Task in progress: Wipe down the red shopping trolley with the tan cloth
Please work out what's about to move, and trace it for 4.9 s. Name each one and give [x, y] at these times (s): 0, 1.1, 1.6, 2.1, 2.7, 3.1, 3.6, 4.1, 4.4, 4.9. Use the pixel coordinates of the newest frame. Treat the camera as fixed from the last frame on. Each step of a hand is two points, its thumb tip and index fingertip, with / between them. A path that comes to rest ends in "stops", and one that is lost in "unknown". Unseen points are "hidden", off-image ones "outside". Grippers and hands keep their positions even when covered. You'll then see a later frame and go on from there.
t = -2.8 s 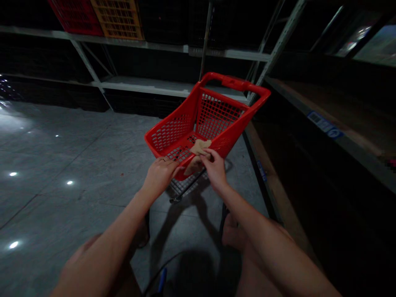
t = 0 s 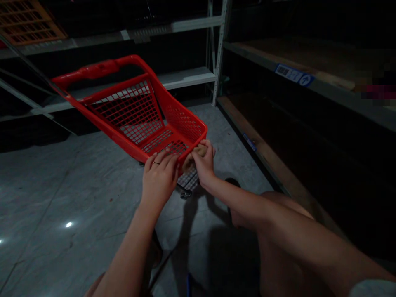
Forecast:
red shopping trolley: [148, 125] [137, 128] [135, 131] [135, 135] [130, 135] [137, 140] [134, 149] [135, 149] [130, 150] [120, 152]
tan cloth: [196, 155] [204, 143] [195, 161] [191, 180] [184, 186] [190, 175] [198, 160] [218, 141] [200, 151] [182, 157]
left hand: [176, 166]/[179, 158] [179, 164]/[180, 162] [183, 166]/[183, 163] [176, 167]/[177, 156] [174, 161]/[173, 158] [165, 155]/[165, 147] [170, 156]/[170, 150] [172, 157]/[173, 148] [161, 160]/[166, 149] [149, 161]/[149, 156]
right hand: [195, 152]/[202, 144] [202, 140]/[205, 137] [193, 166]/[195, 161] [190, 180]/[192, 174] [183, 184]/[188, 179] unknown

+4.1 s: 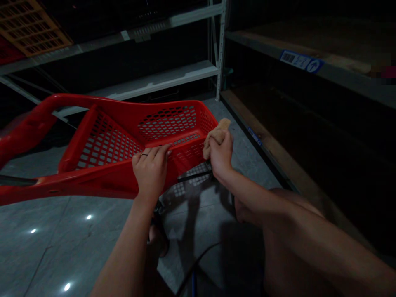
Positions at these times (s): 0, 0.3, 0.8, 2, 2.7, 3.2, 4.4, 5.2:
red shopping trolley: [133, 147] [128, 148] [119, 150] [105, 159] [104, 158] [96, 168] [113, 157] [108, 155]
tan cloth: [215, 136] [197, 146] [179, 153] [196, 140] [127, 178] [138, 189] [154, 163] [182, 156]
left hand: [169, 153]/[170, 145] [158, 156]/[163, 146] [146, 157]/[147, 153] [97, 179]/[95, 166] [63, 176]/[38, 180] [71, 183]/[43, 179] [120, 170]/[127, 160] [124, 165]/[124, 163]
right hand: [209, 139]/[212, 133] [190, 147]/[194, 142] [176, 160]/[173, 149] [199, 139]/[198, 134] [135, 191]/[128, 181] [134, 197]/[130, 186] [160, 169]/[146, 162] [186, 154]/[176, 148]

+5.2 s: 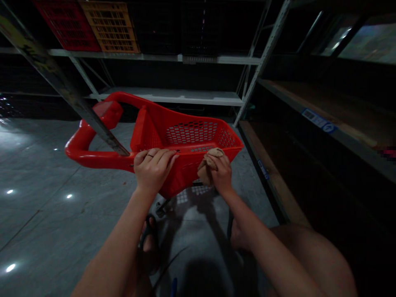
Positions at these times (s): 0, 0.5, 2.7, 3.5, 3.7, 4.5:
red shopping trolley: [167, 144] [166, 144] [157, 147] [157, 148] [157, 147] [161, 148]
tan cloth: [209, 164] [219, 159] [223, 151] [192, 174] [187, 185] [212, 156]
left hand: [175, 156]/[174, 154] [176, 155]/[175, 154] [174, 157]/[178, 154] [173, 157]/[175, 155] [173, 157]/[174, 155] [178, 167]/[186, 156]
right hand: [213, 164]/[207, 156] [211, 166]/[211, 161] [216, 159]/[218, 153] [181, 186]/[177, 181] [182, 193]/[179, 190] [217, 154]/[214, 147]

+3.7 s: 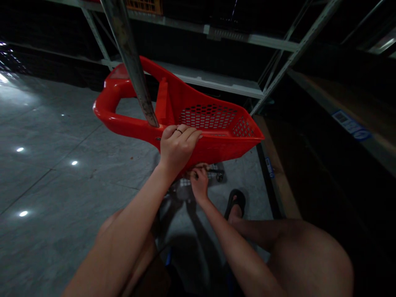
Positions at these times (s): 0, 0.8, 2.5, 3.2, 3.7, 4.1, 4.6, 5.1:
red shopping trolley: [184, 122] [188, 124] [238, 172] [240, 173] [252, 164] [253, 161] [263, 154] [271, 157]
tan cloth: [199, 168] [234, 143] hidden [296, 144] [277, 150] [313, 150] [340, 145] [297, 155]
left hand: [201, 135]/[200, 134] [203, 146]/[212, 137] [240, 162]/[238, 131] [231, 160]/[219, 139] [245, 163]/[227, 149] [249, 162]/[236, 141] [270, 164]/[251, 139] [260, 169]/[235, 174]
right hand: [193, 175]/[190, 171] [241, 142]/[238, 134] unknown

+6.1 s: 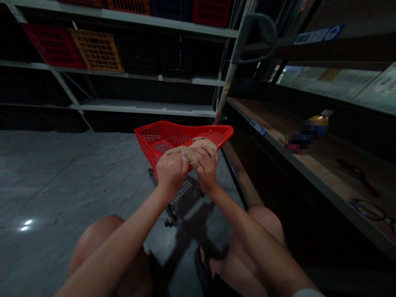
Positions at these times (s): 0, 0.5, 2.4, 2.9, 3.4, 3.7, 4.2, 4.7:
red shopping trolley: [176, 147] [175, 144] [178, 155] [179, 153] [178, 153] [179, 153] [184, 154] [187, 153]
tan cloth: [193, 151] [212, 130] [226, 157] [207, 175] [202, 179] [229, 151] [196, 172] [194, 184]
left hand: [181, 154]/[182, 162] [186, 156]/[187, 148] [194, 160]/[197, 154] [194, 160]/[197, 153] [176, 160]/[172, 165] [181, 160]/[179, 165] [190, 159]/[196, 167] [193, 166]/[194, 162]
right hand: [201, 162]/[191, 151] [224, 137]/[218, 131] [215, 165]/[218, 160] [203, 179]/[202, 174] [200, 176]/[202, 173] [220, 158]/[225, 151] [192, 174]/[192, 168] [190, 183]/[189, 177]

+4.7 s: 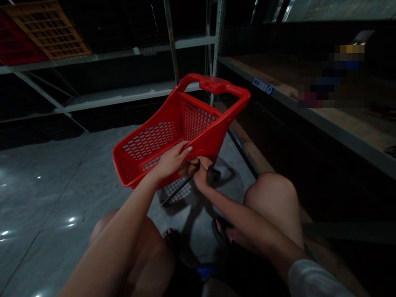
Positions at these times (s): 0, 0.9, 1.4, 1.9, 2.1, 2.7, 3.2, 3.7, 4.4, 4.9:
red shopping trolley: [181, 134] [180, 135] [181, 133] [183, 134] [185, 133] [184, 131] [183, 129] [182, 129] [188, 131] [190, 132]
tan cloth: [198, 165] [209, 154] [187, 168] [182, 183] [178, 176] [169, 172] [182, 165] [202, 149] [186, 154] [194, 163]
left hand: [190, 148]/[191, 143] [176, 153]/[176, 159] [181, 152]/[183, 159] [187, 149]/[192, 150] [181, 156]/[187, 151] [166, 160]/[167, 160] [168, 161]/[162, 175] [178, 159]/[176, 172] [184, 165]/[183, 171] [183, 162]/[179, 177]
right hand: [193, 165]/[191, 159] [210, 156]/[211, 151] [191, 164]/[188, 160] [182, 187]/[177, 184] [185, 174]/[180, 171] [167, 177]/[170, 167] [179, 170]/[179, 162] [200, 150]/[202, 144] [189, 168]/[185, 164] [199, 165]/[196, 162]

